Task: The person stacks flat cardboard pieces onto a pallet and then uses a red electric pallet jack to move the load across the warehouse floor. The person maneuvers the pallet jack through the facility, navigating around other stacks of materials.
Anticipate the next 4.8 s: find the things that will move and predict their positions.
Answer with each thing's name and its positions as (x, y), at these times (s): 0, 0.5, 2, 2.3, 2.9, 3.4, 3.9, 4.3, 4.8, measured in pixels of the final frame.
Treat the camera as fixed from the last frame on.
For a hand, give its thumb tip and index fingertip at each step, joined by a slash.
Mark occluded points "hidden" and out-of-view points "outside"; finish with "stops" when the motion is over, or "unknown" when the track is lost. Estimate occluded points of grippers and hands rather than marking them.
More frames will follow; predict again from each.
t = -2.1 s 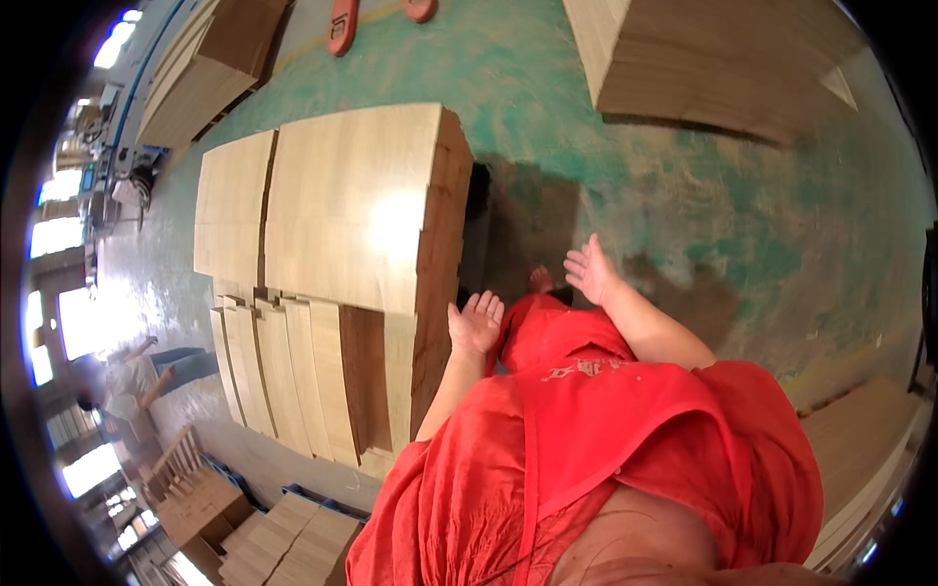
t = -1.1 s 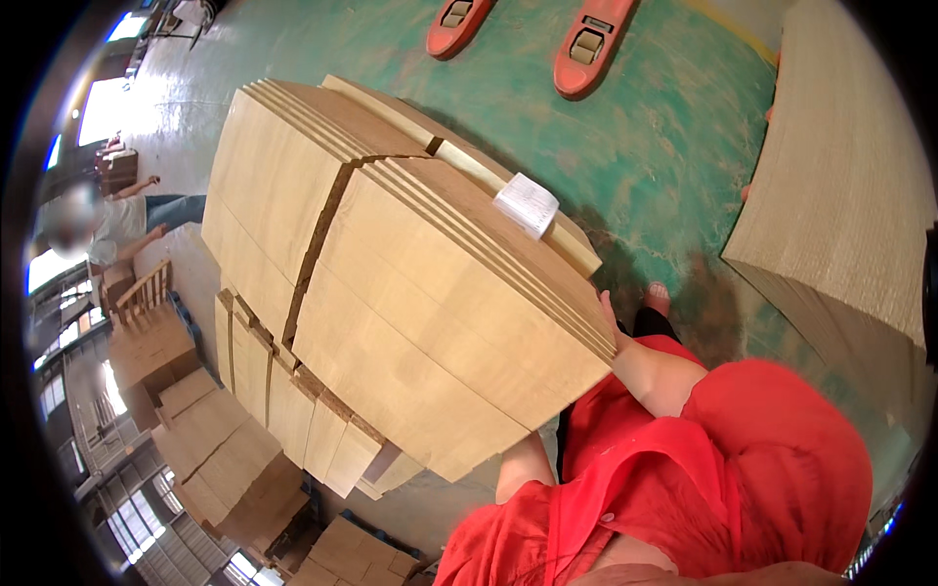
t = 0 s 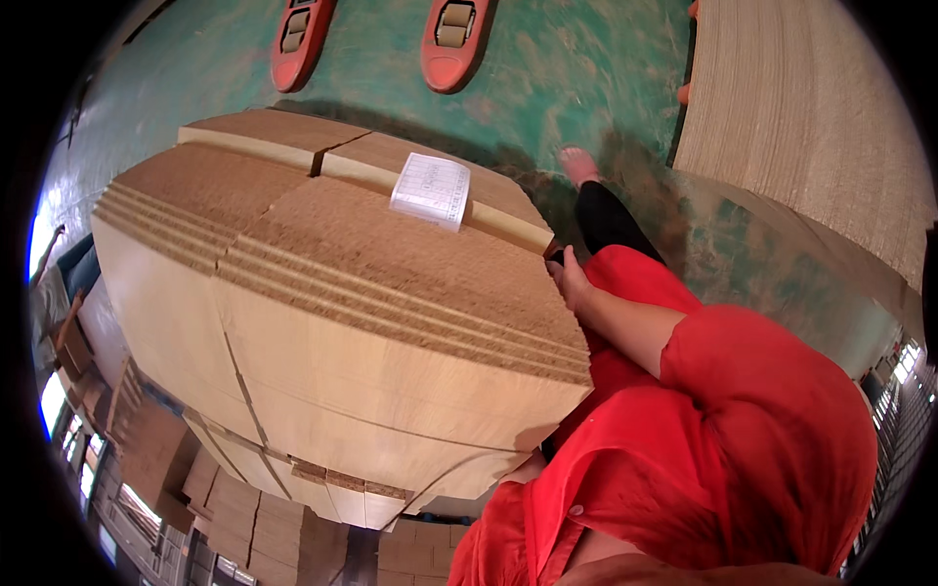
left hand: (410, 418)/(421, 386) (411, 433)/(422, 401) (458, 423)/(445, 392) (435, 438)/(427, 400) (442, 445)/(425, 421) (441, 457)/(423, 430) (454, 471)/(425, 494) (472, 301)/(360, 349) (436, 1)/(367, 70)
right hand: (562, 243)/(539, 259) (544, 225)/(514, 241) (557, 239)/(519, 280) (528, 143)/(549, 89) unknown

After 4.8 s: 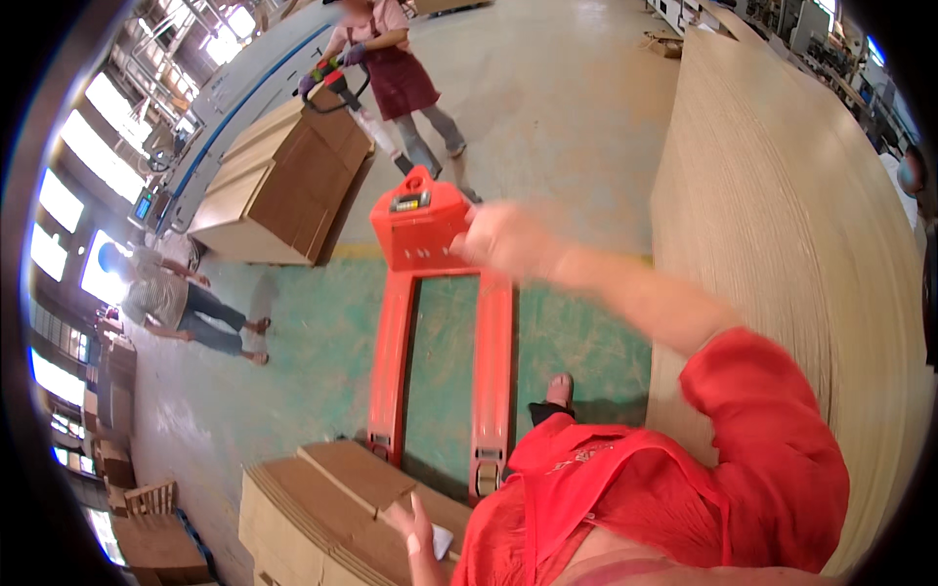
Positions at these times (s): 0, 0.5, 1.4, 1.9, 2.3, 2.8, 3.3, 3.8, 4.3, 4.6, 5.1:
red electric pallet jack: (425, 234) (425, 234) (369, 190) (430, 234) (412, 212) (420, 193) (421, 197) (427, 197) (428, 206) stops
left hand: (418, 499)/(400, 507) (471, 136)/(454, 135) (406, 71)/(392, 76) (429, 69)/(428, 75) (434, 52)/(434, 54) (430, 45)/(430, 47) (493, 38)/(490, 35) (493, 39)/(493, 35) (496, 51)/(492, 47) stops
right hand: (464, 250)/(488, 260) (575, 151)/(580, 155) (459, 32)/(453, 37) (406, 26)/(401, 30) (383, 40)/(378, 46) (369, 45)/(369, 60) (434, 30)/(433, 43) (434, 31)/(433, 43) (440, 45)/(439, 57) stops

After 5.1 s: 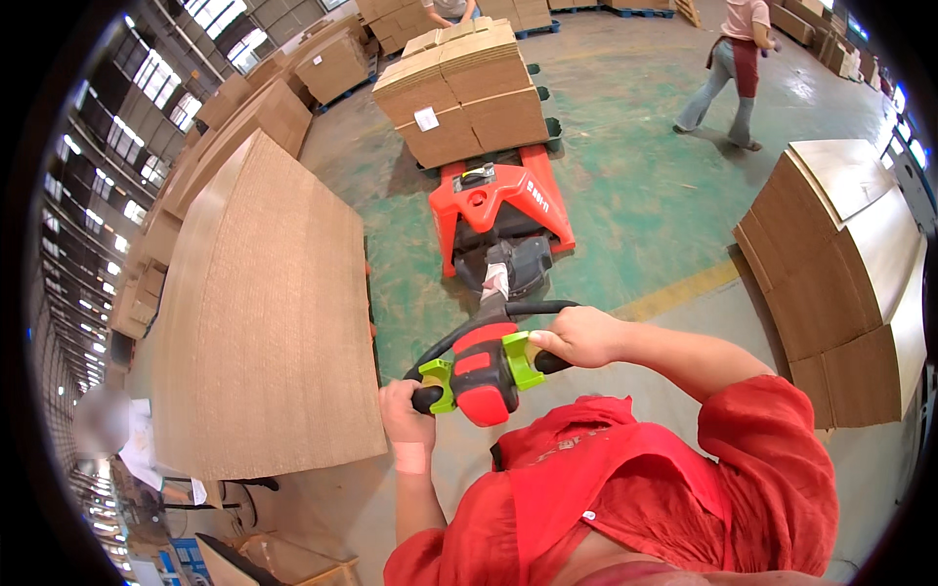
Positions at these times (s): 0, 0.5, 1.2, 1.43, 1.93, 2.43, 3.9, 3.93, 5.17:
red electric pallet jack: (491, 217) (492, 252) (475, 232) (456, 245) (455, 232) (474, 220) (493, 217) (496, 216) (572, 157)
pallet stacked with flat boards: (462, 91) (462, 91) (462, 91) (462, 91) (462, 91) (462, 91) (483, 158) (486, 157) (566, 94)
left hand: (425, 395)/(422, 391) (448, 390)/(447, 385) (449, 377)/(447, 375) (441, 346)/(436, 343) (438, 336)/(432, 334) (433, 336)/(428, 334) (459, 342)/(455, 328) (467, 341)/(462, 327) (625, 243)/(612, 237)
right hand: (529, 336)/(559, 354) (531, 352)/(551, 358) (520, 379)/(521, 358) (518, 360)/(502, 314) (502, 336)/(488, 296) (492, 334)/(485, 301) (527, 308)/(538, 301) (535, 304)/(545, 297) (641, 176)/(637, 177)

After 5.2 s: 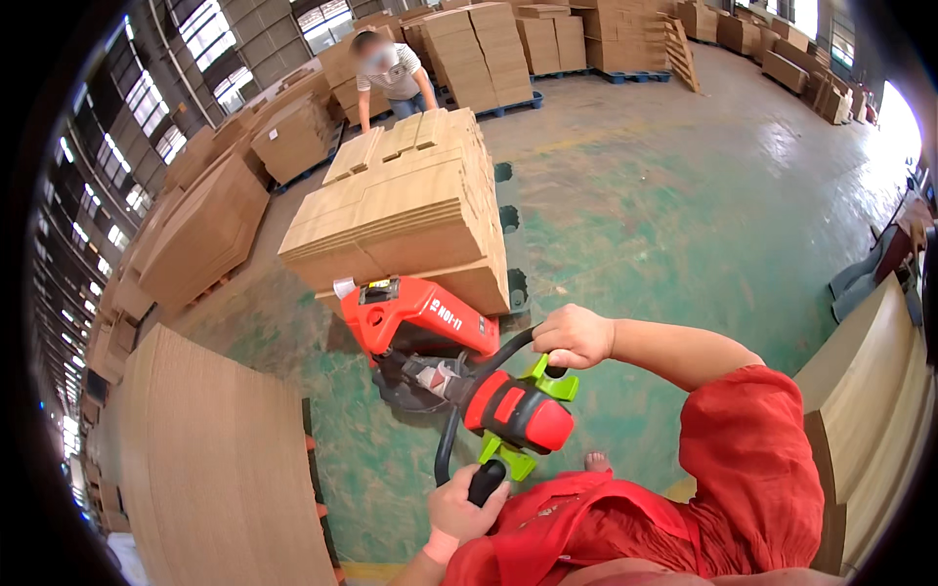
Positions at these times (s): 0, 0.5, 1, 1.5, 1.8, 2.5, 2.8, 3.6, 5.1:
red electric pallet jack: (418, 337) (443, 312) (417, 325) (418, 336) (429, 328) (451, 332) (464, 328) (460, 353) (352, 339)
pallet stacked with flat boards: (407, 212) (436, 182) (407, 220) (406, 234) (418, 225) (461, 212) (473, 202) (482, 232) (386, 230)
left hand: (507, 486)/(487, 473) (536, 448)/(511, 438) (553, 431)/(527, 427) (554, 428)/(530, 422) (552, 428)/(530, 423) (534, 428)/(511, 423) (525, 431)/(505, 426) (472, 443)/(456, 438) (304, 372)/(291, 369)
right hand: (549, 364)/(547, 354) (556, 319)/(551, 315) (564, 295)/(564, 301) (562, 291)/(566, 296) (560, 293)/(567, 296) (549, 298)/(555, 307) (547, 302)/(547, 308) (509, 311)/(515, 315) (340, 269)/(366, 287)

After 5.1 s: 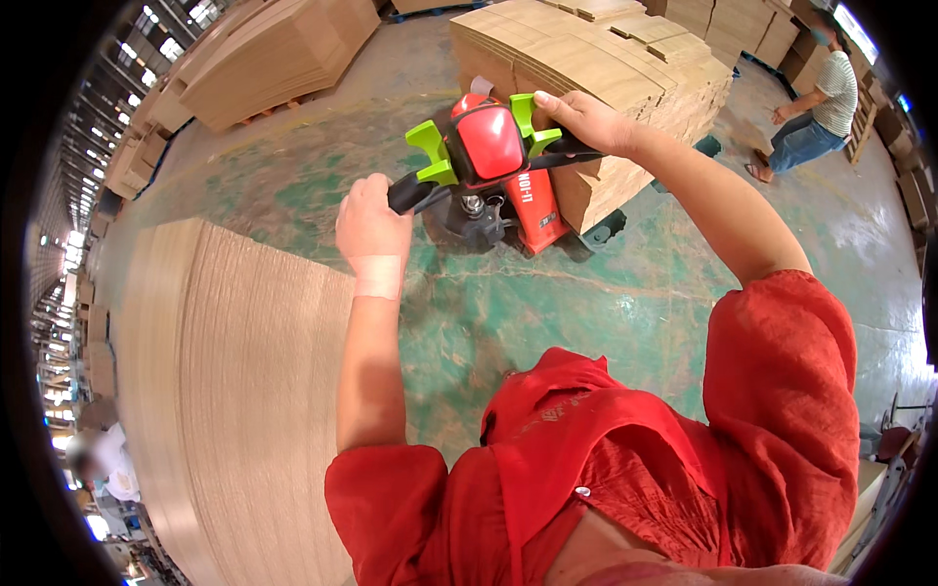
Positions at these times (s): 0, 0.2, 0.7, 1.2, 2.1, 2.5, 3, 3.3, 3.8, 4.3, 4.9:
red electric pallet jack: (498, 190) (479, 163) (463, 105) (435, 51) (411, 5) outside (372, 3) (355, 17) (344, 28) (346, 24) (337, 47)
pallet stacked with flat boards: (601, 88) (587, 66) (560, 28) outside outside outside outside outside outside outside (357, 8)
left hand: (402, 205)/(388, 194) (388, 177)/(375, 167) (371, 125)/(360, 116) (365, 85)/(355, 75) (379, 31)/(372, 18) (378, 22)/(373, 3) (346, 29)/(344, 12) (324, 48)/(323, 32) (316, 60)/(316, 50) (316, 51)/(316, 41) (304, 80)/(303, 75)
right hand: (532, 97)/(543, 137) (515, 79)/(529, 117) (481, 39)/(503, 83) (467, 16)/(490, 52) outside/(475, 9) outside outside/(396, 17) (355, 24)/(359, 46) (323, 55)/(330, 69) (311, 58)/(315, 70) (276, 106)/(294, 110)

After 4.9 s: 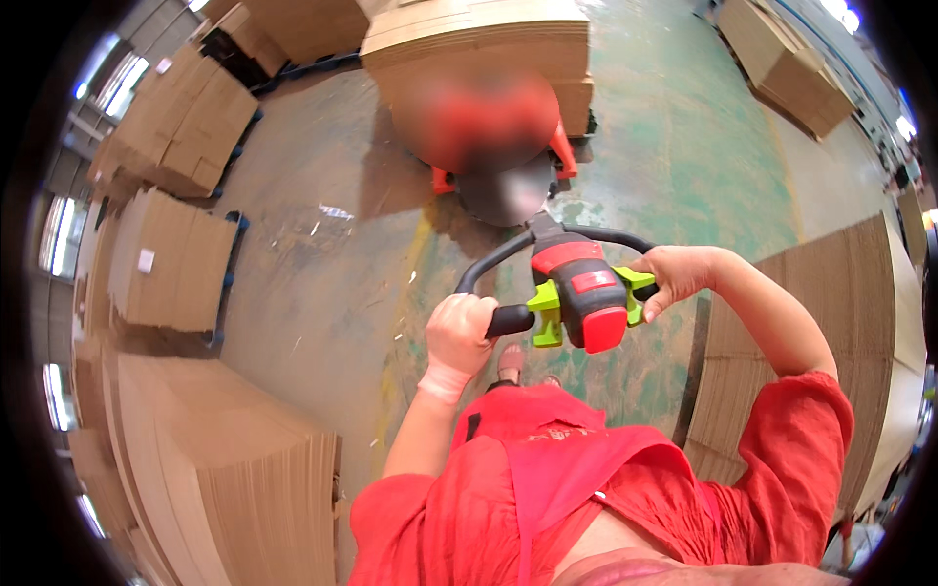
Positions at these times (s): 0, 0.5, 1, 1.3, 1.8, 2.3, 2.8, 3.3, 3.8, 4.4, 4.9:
red electric pallet jack: (506, 168) (422, 177) (358, 224) (352, 214) (413, 161) (518, 117) (550, 86) (579, 61) (623, 52) (632, 55) (630, 57)
pallet stacked with flat boards: (484, 51) (381, 82) (309, 148) (307, 134) (379, 67) (497, 18) (524, 1) outside outside outside outside
left hand: (498, 322)/(492, 313) (505, 317)/(500, 318) (407, 307)/(404, 311) (373, 298)/(369, 299) (446, 274)/(439, 262) (618, 251)/(628, 190) (639, 245)/(640, 197) (700, 163)/(681, 131) (723, 128)/(699, 104) (712, 133)/(689, 110) (673, 115)/(651, 93)
right hand: (645, 329)/(635, 295) (656, 330)/(637, 291) (516, 367)/(531, 333) (489, 325)/(498, 312) (611, 237)/(615, 239) (720, 145)/(709, 145) (727, 138)/(715, 145) (724, 67)/(711, 74) (704, 40)/(694, 47) (693, 50)/(686, 56) (663, 36)/(658, 47)

